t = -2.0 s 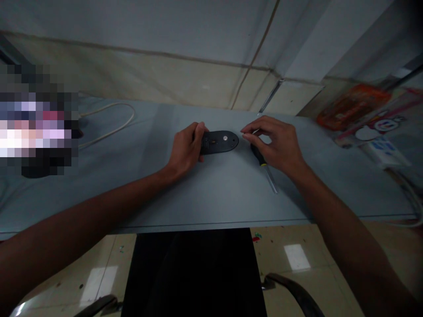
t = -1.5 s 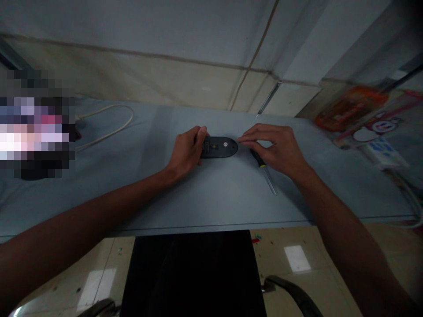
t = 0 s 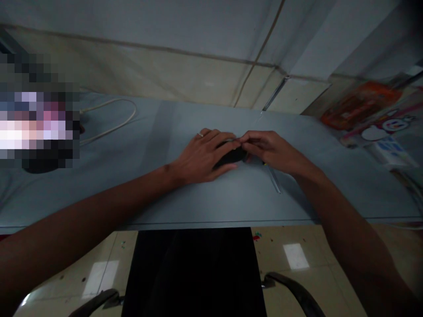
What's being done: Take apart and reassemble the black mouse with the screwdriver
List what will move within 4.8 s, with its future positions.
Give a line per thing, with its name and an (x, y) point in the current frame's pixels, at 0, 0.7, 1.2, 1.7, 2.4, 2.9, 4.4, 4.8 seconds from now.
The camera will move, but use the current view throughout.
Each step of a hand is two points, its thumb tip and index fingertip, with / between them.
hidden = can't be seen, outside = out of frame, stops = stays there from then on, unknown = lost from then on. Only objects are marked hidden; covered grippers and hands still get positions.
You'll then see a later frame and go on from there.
black and yellow screwdriver: (268, 169) (261, 149) (284, 114) (289, 115) (291, 116) (284, 120) stops
left hand: (236, 165)/(238, 144) (230, 169)/(244, 156) (231, 171)/(245, 159) (231, 172)/(245, 160) (232, 172)/(246, 161) (231, 172)/(245, 158) (231, 171)/(246, 161) (230, 171)/(245, 163)
right hand: (239, 148)/(238, 149) (250, 143)/(250, 124) (280, 114)/(316, 77) (282, 108)/(320, 79) (282, 114)/(320, 78) (277, 119)/(313, 82) (264, 132)/(318, 85) (286, 129)/(326, 86)

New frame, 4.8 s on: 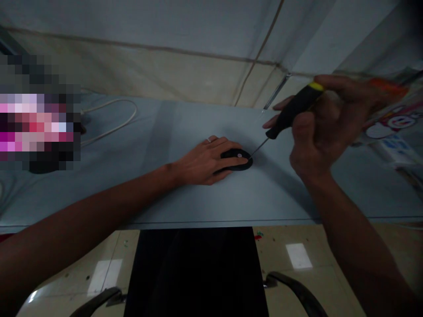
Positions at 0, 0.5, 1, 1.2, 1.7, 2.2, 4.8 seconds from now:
black and yellow screwdriver: (285, 121) (288, 131) (289, 132) (289, 132) (292, 133) (290, 131) (294, 137)
right hand: (288, 127)/(328, 82) (300, 130)/(354, 97) (334, 123)/(320, 99) (308, 132)/(348, 101) (339, 125)/(349, 101) (326, 123)/(330, 100) (308, 138)/(325, 111)

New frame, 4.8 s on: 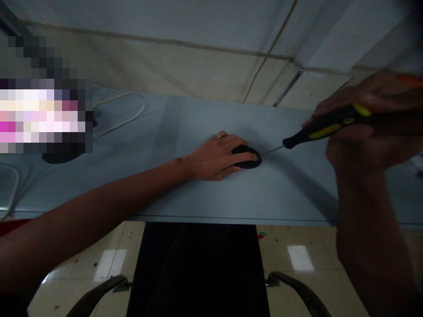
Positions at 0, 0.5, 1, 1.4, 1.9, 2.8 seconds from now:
black computer mouse: (243, 157) (242, 156) (241, 156) (242, 157) (242, 157) (252, 154)
black and yellow screwdriver: (311, 133) (307, 130) (309, 132) (311, 133) (303, 122) (272, 160)
left hand: (244, 170)/(254, 158) (245, 171)/(254, 158) (244, 171)/(254, 158) (243, 170)/(253, 159) (244, 171)/(254, 159) (242, 159)/(266, 148)
right hand: (326, 135)/(345, 107) (357, 123)/(360, 96) unknown

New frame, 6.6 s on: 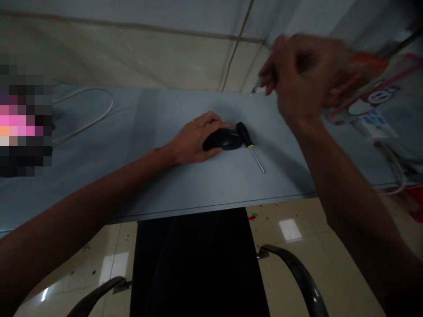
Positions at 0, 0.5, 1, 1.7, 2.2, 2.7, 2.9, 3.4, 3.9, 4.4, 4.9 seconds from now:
black and yellow screwdriver: (250, 145) (250, 145) (250, 145) (250, 145) (250, 145) (250, 145) (250, 145) (248, 120) (263, 93) (264, 95) (264, 108)
left hand: (224, 152)/(231, 129) (219, 140)/(223, 129) (212, 131)/(219, 133) (211, 130)/(220, 130) (219, 151)/(232, 131) (215, 128)/(225, 122) (207, 117)/(215, 115) (225, 154)/(233, 135) (224, 155)/(233, 142) (226, 155)/(232, 143) (227, 157)/(233, 144)
right hand: (260, 67)/(249, 83) (234, 121)/(231, 122) (235, 120)/(234, 125) (240, 113)/(240, 117) (242, 109)/(241, 111) (244, 98)/(244, 102) (238, 114)/(248, 110) (245, 105)/(238, 93) (259, 85)/(279, 51) (258, 99)/(288, 51) (252, 124)/(267, 110)

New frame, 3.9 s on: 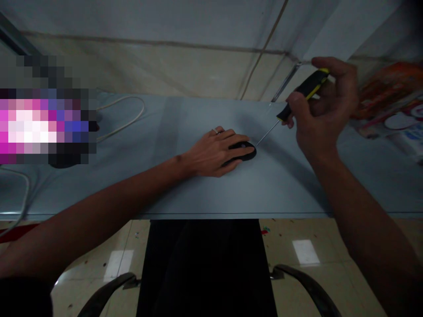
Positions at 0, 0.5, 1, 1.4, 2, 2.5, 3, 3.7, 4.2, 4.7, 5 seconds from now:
black and yellow screwdriver: (293, 106) (297, 109) (293, 120) (287, 122) (289, 123) (294, 122) (291, 120) (298, 120) (291, 123) (290, 120) (293, 118)
right hand: (287, 97)/(311, 65) (286, 111)/(323, 66) (278, 135)/(293, 121) (276, 130)/(270, 118) (289, 98)/(288, 96) (288, 138)/(279, 124) (376, 20)/outside (288, 121)/(281, 111) (293, 128)/(277, 116) (293, 127)/(279, 119) (289, 123)/(278, 119)

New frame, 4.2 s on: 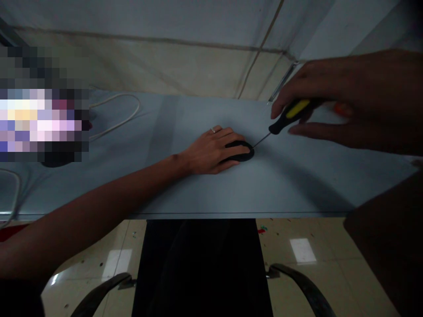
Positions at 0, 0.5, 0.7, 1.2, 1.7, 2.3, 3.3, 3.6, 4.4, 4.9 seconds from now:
black and yellow screwdriver: (285, 122) (285, 119) (287, 117) (285, 117) (305, 94) (267, 154) (268, 157) stops
left hand: (241, 165)/(249, 152) (241, 165)/(248, 152) (241, 165)/(248, 152) (241, 165)/(247, 152) (240, 164)/(250, 151) (239, 163)/(249, 150) (239, 162)/(250, 149) (239, 161)/(249, 149) (237, 155)/(245, 146) (236, 153)/(243, 145)
right hand: (287, 126)/(272, 115) (288, 126)/(274, 118) (284, 122)/(273, 118) (281, 124)/(269, 117) (352, 51)/(345, 46) (254, 137)/(251, 135) (258, 141)/(258, 137) (263, 143)/(259, 137) (252, 150)/(249, 149) (249, 150)/(249, 151)

